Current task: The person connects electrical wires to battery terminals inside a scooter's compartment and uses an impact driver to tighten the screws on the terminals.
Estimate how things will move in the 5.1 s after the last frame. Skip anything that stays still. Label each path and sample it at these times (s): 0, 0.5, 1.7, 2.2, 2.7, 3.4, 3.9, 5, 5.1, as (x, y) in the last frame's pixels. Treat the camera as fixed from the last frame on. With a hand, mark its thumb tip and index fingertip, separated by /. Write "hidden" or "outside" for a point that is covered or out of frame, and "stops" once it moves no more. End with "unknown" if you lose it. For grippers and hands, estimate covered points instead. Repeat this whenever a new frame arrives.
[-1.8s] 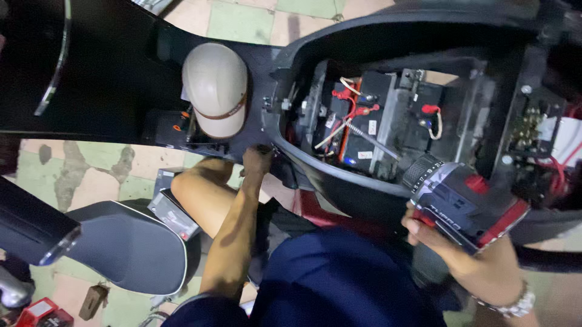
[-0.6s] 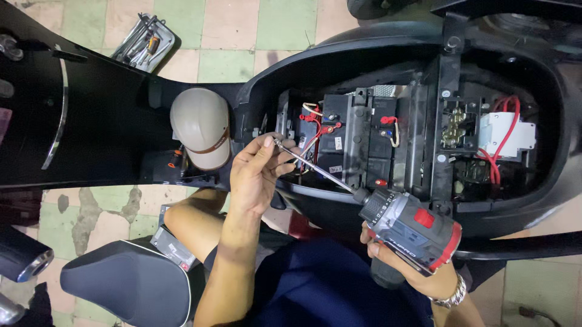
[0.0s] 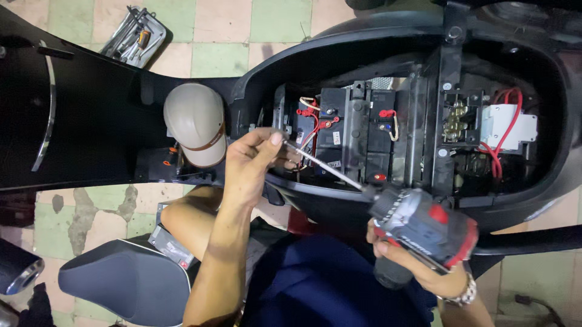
grey and red cordless impact driver: (421, 229) (511, 247) (504, 230) (501, 213) (397, 196) (404, 168) (449, 181) (472, 167) (473, 170)
white battery wire with blue cap: (306, 143) (314, 141) (338, 163) (319, 178) (318, 180) (314, 177) hidden (305, 145) (305, 145)
small silver terminal screw: (283, 141) (331, 126) (337, 121) (344, 155) hidden hidden hidden (346, 137) (346, 139)
left hand: (276, 135)/(286, 135) (302, 165)/(302, 164) (335, 172)/(333, 170) (318, 180)/(317, 171) (320, 183)/(315, 166) (320, 179)/(320, 165) (330, 164)/(332, 155) (342, 139)/(344, 135) (342, 140)/(345, 137)
right hand: (379, 246)/(375, 228) (449, 273)/(429, 242) (448, 259)/(433, 231) (468, 250)/(462, 226) (420, 230)/(440, 226) (414, 200)/(426, 200) (442, 225)/(447, 212) (444, 208)/(449, 197) (443, 208)/(446, 196)

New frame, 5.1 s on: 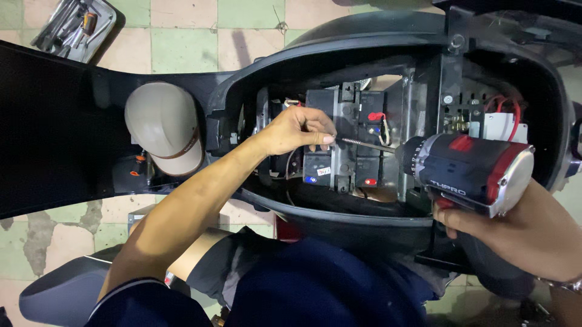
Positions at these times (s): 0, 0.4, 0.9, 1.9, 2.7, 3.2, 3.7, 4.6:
grey and red cordless impact driver: (470, 174) (464, 185) (477, 193) (449, 185) (445, 178) (448, 179) (459, 187) (451, 190)
white battery wire with blue cap: (288, 163) (288, 163) (288, 163) (288, 163) (288, 163) (288, 163) (288, 163) (295, 145)
small silver terminal screw: (335, 138) (333, 149) (340, 153) (322, 128) (315, 122) (320, 127) (325, 130) (316, 130)
left hand: (330, 140)/(333, 136) (322, 152)/(325, 147) (290, 170)/(297, 160) (304, 114)/(296, 111) (311, 112)/(314, 121) (318, 118)/(318, 123) (322, 121)/(320, 125) (286, 170)/(287, 170)
right hand: (440, 214)/(442, 201) (437, 223)/(442, 214) (444, 234)/(453, 224) (416, 217)/(408, 204) (412, 210)/(402, 195) (412, 212)/(403, 201) (419, 219)/(410, 205) (414, 224)/(409, 209)

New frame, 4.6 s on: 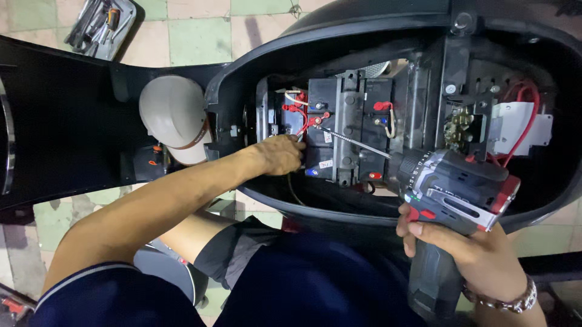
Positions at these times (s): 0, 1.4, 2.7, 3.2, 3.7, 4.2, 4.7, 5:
grey and red cordless impact driver: (457, 193) (469, 194) (351, 175) (336, 170) (329, 186) (327, 185) (319, 186) (334, 171)
white battery wire with blue cap: (299, 141) (308, 151) (301, 171) (300, 173) hidden hidden hidden (297, 159)
small silver terminal screw: (317, 126) (333, 140) hidden hidden hidden hidden hidden hidden
left hand: (293, 165)/(294, 166) (318, 158)/(318, 146) (306, 168)/(304, 167) (306, 172)/(307, 173) (302, 178)/(307, 172) (308, 175)/(305, 165) (308, 172)/(309, 161) (305, 157)/(310, 144)
right hand: (416, 227)/(412, 211) (428, 236)/(430, 218) (366, 201)/(390, 179) (357, 193)/(382, 183) (359, 194)/(358, 183) (353, 196)/(358, 186) (348, 190)/(352, 176) (378, 176)/(381, 165)

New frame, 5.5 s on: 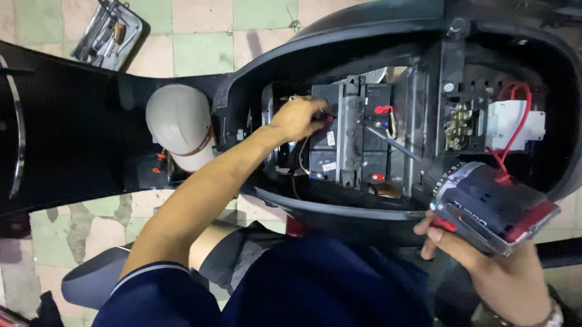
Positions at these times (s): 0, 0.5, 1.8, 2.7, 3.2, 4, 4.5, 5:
grey and red cordless impact driver: (486, 207) (478, 203) (480, 196) (474, 190) (469, 187) (462, 178) (461, 197) (502, 225)
left hand: (322, 127)/(327, 108) (321, 127)/(323, 120) (320, 123)/(320, 118) (316, 129)/(318, 124) (308, 136)/(315, 124) (319, 117)/(307, 110) (333, 145)/(316, 145) (392, 207)/(376, 221)
right hand: (434, 234)/(433, 218) (438, 229)/(431, 221) (438, 227)/(433, 218) (437, 221)/(434, 209) (432, 219)/(429, 204) (426, 213)/(425, 201) (434, 235)/(438, 228) (463, 264)/(467, 275)

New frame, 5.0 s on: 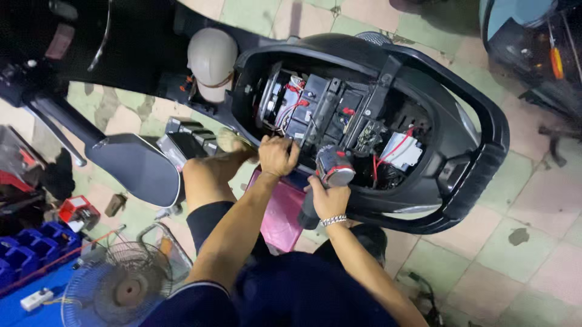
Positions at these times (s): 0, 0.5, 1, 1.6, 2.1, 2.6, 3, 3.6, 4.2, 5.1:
grey and red cordless impact driver: (334, 169) (332, 166) (329, 161) (321, 162) (314, 156) (310, 158) (307, 161) (305, 162) (308, 160) (330, 155)
left hand: (298, 147)/(291, 153) (297, 139)/(292, 139) (293, 133)/(289, 133) (296, 140)/(293, 138) (288, 141)/(283, 139) (287, 142)/(282, 140) (285, 144)/(281, 143) (283, 147)/(279, 144) (284, 142)/(280, 140) (301, 125)/(296, 124)
right hand: (310, 177)/(312, 184) (309, 175)/(313, 174) (306, 170)/(311, 170) (301, 174)/(309, 173) (295, 170)/(305, 165) (292, 169)/(299, 167) (292, 170)/(301, 172) (287, 173)/(296, 172) (288, 176)/(297, 167) (309, 165)/(318, 174)

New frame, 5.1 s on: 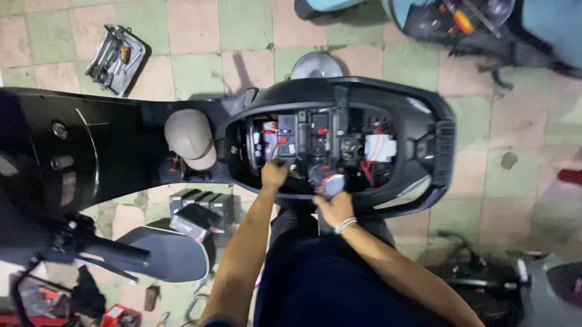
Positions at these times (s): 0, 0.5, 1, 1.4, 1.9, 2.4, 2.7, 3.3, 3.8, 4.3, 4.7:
grey and red cordless impact driver: (327, 182) (327, 165) (311, 142) (303, 158) (321, 157) (317, 152) (314, 149) (313, 150) (310, 143) (316, 148) (310, 144)
left hand: (291, 163)/(286, 163) (288, 140)/(284, 138) (288, 145)/(286, 145) (293, 145)/(298, 147) (292, 144)/(292, 143) (289, 142)/(286, 145) (290, 143)/(289, 142) (301, 150)/(298, 149) (295, 147)/(297, 150) (294, 144)/(295, 148) (293, 142)/(294, 148)
right hand: (314, 198)/(324, 201) (312, 177)/(313, 171) (306, 158)/(309, 157) (306, 170)/(313, 154) (314, 174)/(318, 175) (309, 168)/(313, 165) (306, 166)/(308, 162) (304, 165)/(309, 167) (302, 161)/(301, 155) (307, 166)/(312, 164) (302, 163)/(307, 158)

